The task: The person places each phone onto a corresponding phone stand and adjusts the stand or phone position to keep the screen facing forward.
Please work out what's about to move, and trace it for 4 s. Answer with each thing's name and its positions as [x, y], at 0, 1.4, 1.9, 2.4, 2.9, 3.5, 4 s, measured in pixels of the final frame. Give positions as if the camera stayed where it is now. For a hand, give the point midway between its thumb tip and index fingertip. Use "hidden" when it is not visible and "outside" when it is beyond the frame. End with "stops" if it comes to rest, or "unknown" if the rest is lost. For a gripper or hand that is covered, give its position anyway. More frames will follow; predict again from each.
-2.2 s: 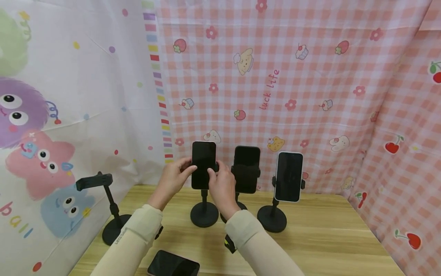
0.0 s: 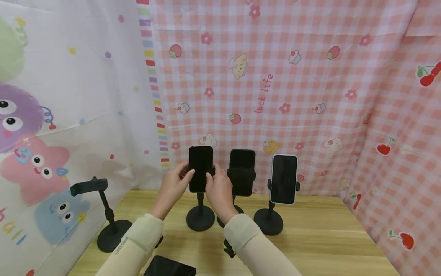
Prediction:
left hand: [195, 166] [193, 179] [194, 189] [194, 198] [192, 213] [184, 230] [174, 243]
right hand: [210, 166] [209, 184] [209, 192] [217, 205] [229, 221] [242, 237] [255, 254]

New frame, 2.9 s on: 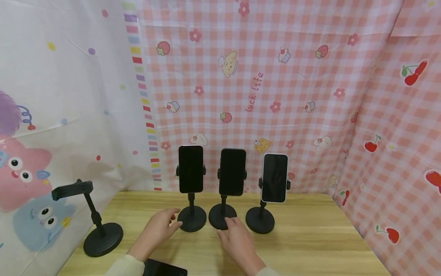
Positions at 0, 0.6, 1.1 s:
left hand: [182, 214] [174, 231] [164, 245]
right hand: [220, 221] [233, 236] [247, 253]

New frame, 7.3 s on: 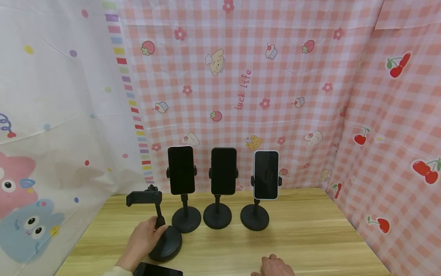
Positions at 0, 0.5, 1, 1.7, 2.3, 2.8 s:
black phone stand with round base: [160, 222] [171, 225] [184, 225] [202, 226] [207, 223] [207, 224]
left hand: [166, 221] [176, 224] [188, 225] [204, 225] [209, 223] [210, 223]

